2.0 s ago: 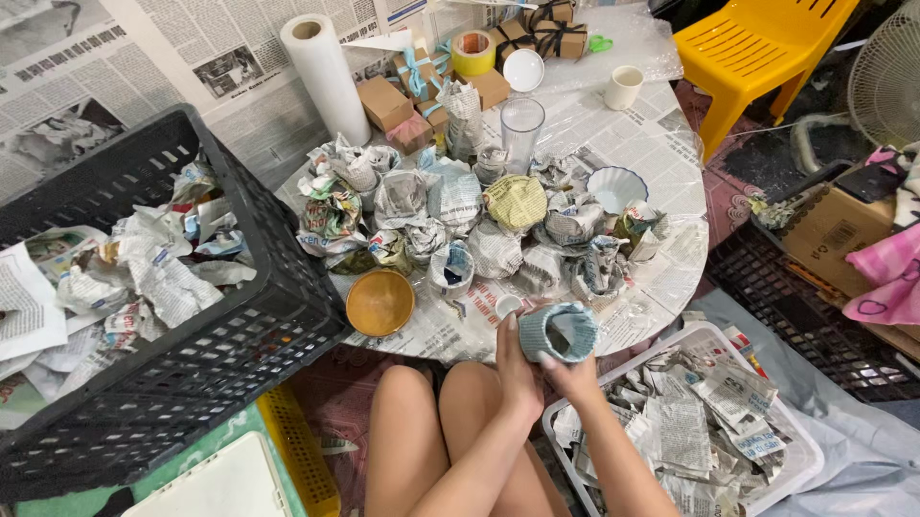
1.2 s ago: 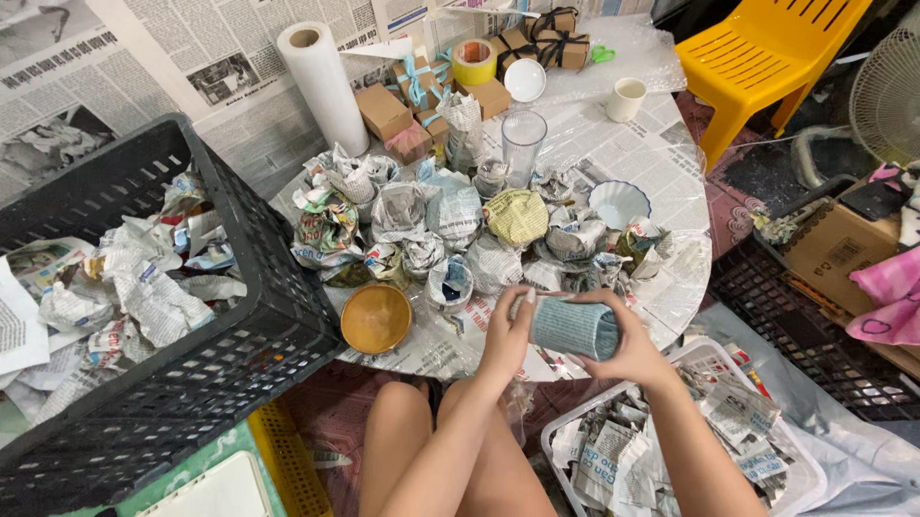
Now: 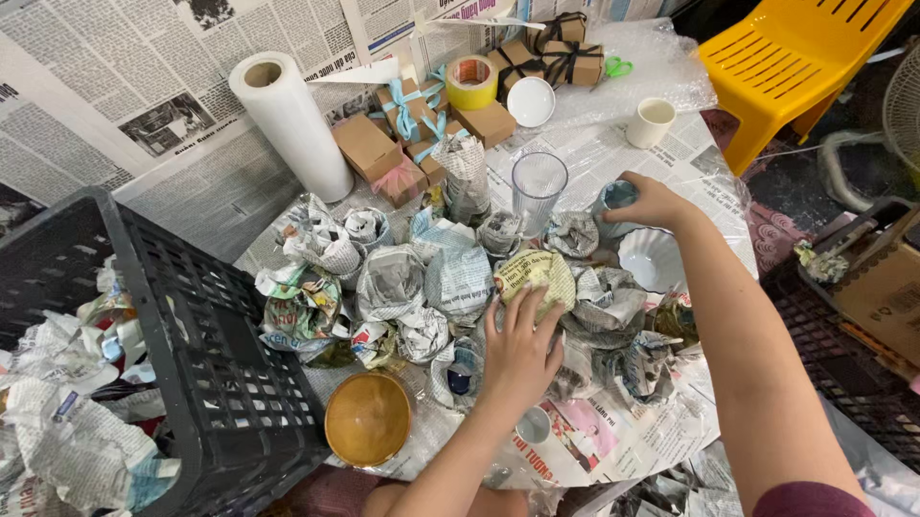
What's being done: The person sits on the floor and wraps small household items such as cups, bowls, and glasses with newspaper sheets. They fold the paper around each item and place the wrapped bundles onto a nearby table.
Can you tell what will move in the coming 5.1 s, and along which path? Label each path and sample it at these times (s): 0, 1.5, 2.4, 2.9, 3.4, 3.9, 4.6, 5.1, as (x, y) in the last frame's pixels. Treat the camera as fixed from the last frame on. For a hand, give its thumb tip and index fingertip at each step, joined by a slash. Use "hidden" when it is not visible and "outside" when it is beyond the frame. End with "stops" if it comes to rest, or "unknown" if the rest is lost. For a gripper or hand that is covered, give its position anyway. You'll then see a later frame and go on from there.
left hand: (558, 342)/(557, 307) (571, 482)/(537, 438) outside outside outside outside outside outside
right hand: (606, 219)/(612, 188) outside outside outside outside outside outside (528, 444)/(535, 436)

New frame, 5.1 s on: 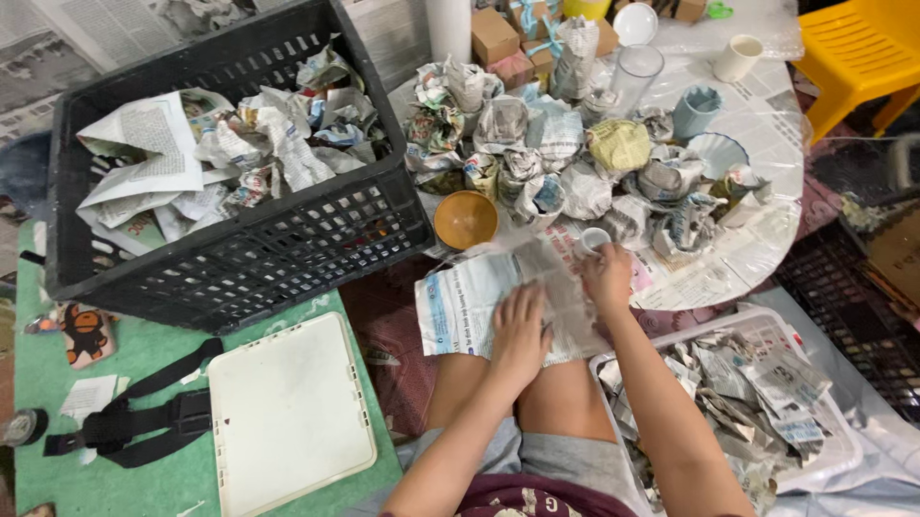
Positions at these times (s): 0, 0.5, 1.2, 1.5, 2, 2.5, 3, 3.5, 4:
small white cup: (594, 241) (529, 296) (506, 329) (509, 309) (509, 309) hidden hidden hidden hidden
newspaper sheet with blue print: (496, 299) (472, 301) (488, 288) (469, 304) (496, 290) (532, 309) (508, 298) (502, 294) (501, 294)
left hand: (552, 329)/(537, 286) (561, 345)/(560, 321) (447, 312)/(437, 300) (447, 334)/(442, 317) (483, 349)/(477, 315) (515, 332)/(501, 314) (492, 342)/(495, 309) (487, 336)/(491, 316) (505, 324)/(493, 313)
right hand: (591, 252)/(598, 246) (542, 314)/(547, 293) (512, 355)/(514, 338) (514, 334)/(519, 318) (507, 335)/(519, 291) (557, 323)/(577, 298) (538, 341)/(515, 307) (517, 354)/(510, 315) (520, 344)/(515, 322)

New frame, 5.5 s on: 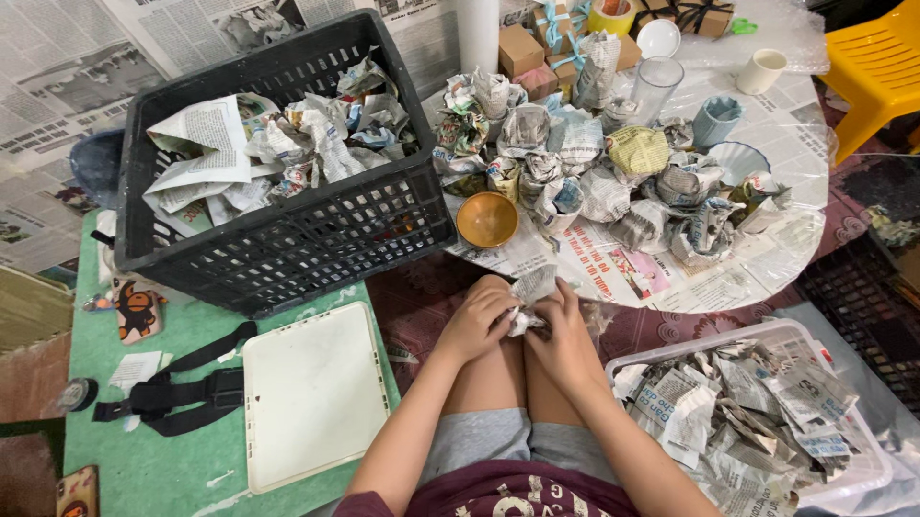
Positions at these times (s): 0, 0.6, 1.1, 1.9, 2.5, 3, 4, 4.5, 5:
newspaper sheet with blue print: (529, 299) (508, 312) (524, 305) (518, 303) (502, 310) (503, 309) (541, 325) (584, 307) (599, 270)
left hand: (512, 316)/(515, 303) (503, 329)/(494, 305) (516, 310)/(510, 303) (521, 313)/(511, 285) (497, 321)/(493, 294) (488, 307)/(489, 278) (516, 304)/(539, 296) (585, 300)/(586, 284) (594, 259)/(592, 247)
right hand: (526, 331)/(537, 302) (521, 333)/(518, 302) (533, 318)/(537, 305) (523, 340)/(525, 311) (512, 322)/(507, 289) (517, 312)/(510, 289) (536, 331)/(539, 309) (604, 304)/(598, 267) (609, 288)/(616, 249)

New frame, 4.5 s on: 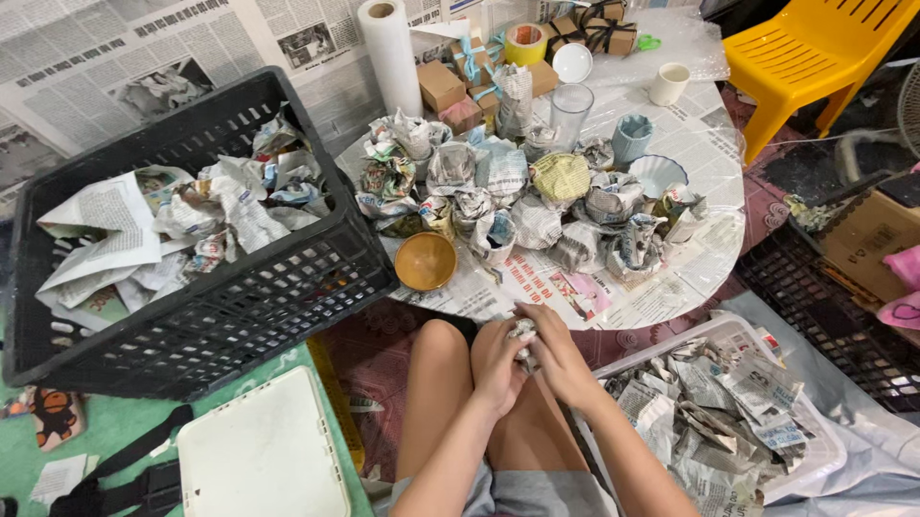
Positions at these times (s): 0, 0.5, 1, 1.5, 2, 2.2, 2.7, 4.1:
newspaper sheet with blue print: (525, 340) (536, 298) (495, 231) (487, 235) (492, 222) stops
scalloped bowl with blue rim: (657, 177) (657, 177) (657, 177) (657, 177) (657, 177) (657, 177) (657, 177) (578, 275)
left hand: (520, 336)/(522, 318) (526, 290)/(526, 277) (486, 247)/(477, 217) (492, 254)/(484, 225) (524, 251)/(510, 219) (552, 233)/(546, 203) (592, 214)/(594, 188) (587, 297)/(569, 227)
right hand: (534, 343)/(523, 305) (539, 323)/(540, 283) (492, 240)/(490, 204) (489, 251)/(493, 213) (527, 256)/(536, 218) (597, 208)/(612, 179) (679, 171)/(689, 164) (667, 269)/(648, 269)

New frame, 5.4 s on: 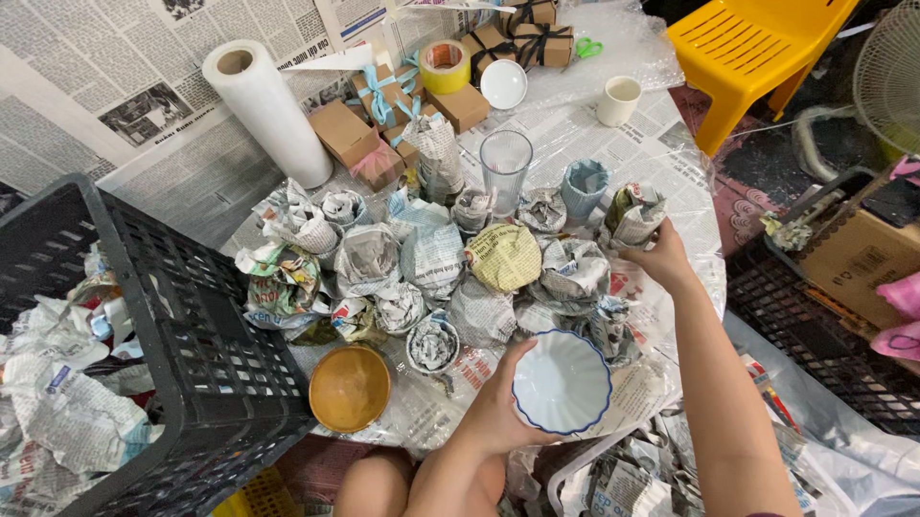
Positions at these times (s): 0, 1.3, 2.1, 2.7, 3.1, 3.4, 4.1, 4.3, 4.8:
blue ribbed cup: (584, 190) (526, 156) (538, 158) stops
scalloped bowl with blue rim: (561, 383) (585, 384) (577, 378) (581, 378) (559, 358) (520, 336) (545, 346) (541, 343) (479, 324)
newspaper-wrapped cup with olive patch: (632, 218) (594, 178) (594, 178) (595, 177) (590, 165) stops
newspaper-wrapped cup with bluish top: (614, 329) (614, 329) (614, 329) (614, 329) (614, 329) (614, 329) (632, 217) (618, 208) (615, 210)
left hand: (562, 442)/(532, 340) (574, 437)/(548, 340) (572, 437)/(538, 332) (576, 433)/(542, 330) (570, 411)/(517, 321) (544, 382)/(479, 316) (563, 398)/(509, 316) (559, 392)/(503, 313) (518, 364)/(440, 324)
right hand: (622, 254)/(644, 218) (543, 167)/(540, 120) (585, 174)/(592, 112) (593, 196)/(625, 153) (588, 183)/(631, 137) (602, 359)/(656, 293) (604, 246)/(651, 211) (604, 229)/(640, 197) (527, 363)/(575, 325)

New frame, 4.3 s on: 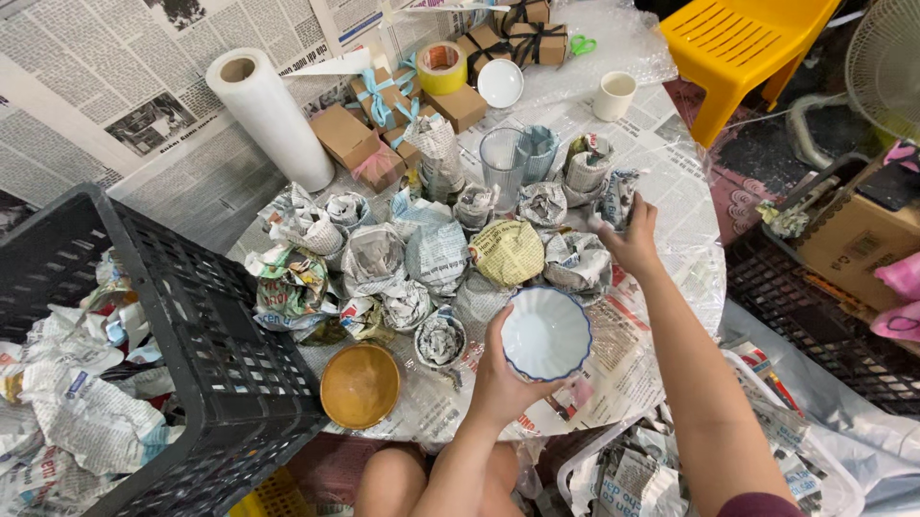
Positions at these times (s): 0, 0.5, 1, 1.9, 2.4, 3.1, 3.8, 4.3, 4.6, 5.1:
scalloped bowl with blue rim: (546, 335) (484, 319) (488, 323) (561, 350) (554, 352) stops
small grey newspaper-wrapped bundle: hidden (553, 330) (561, 334) (640, 276) (639, 260) stops
left hand: (566, 381)/(509, 305) (525, 355)/(448, 318) (527, 363)/(451, 323) (575, 398)/(540, 344) (574, 411)/(543, 368) (619, 464)/(621, 441) (667, 510)/(659, 473) (650, 511)/(641, 478) (650, 511)/(643, 478) (658, 492)/(649, 458)
right hand: (604, 222)/(638, 190) (532, 355)/(579, 317) (546, 355)/(588, 324) (629, 313)/(666, 298) (710, 477)/(727, 465) (725, 433)/(735, 459) (688, 415)/(725, 379) (700, 445)/(723, 439) (733, 429)/(746, 412) (754, 404)/(765, 398)

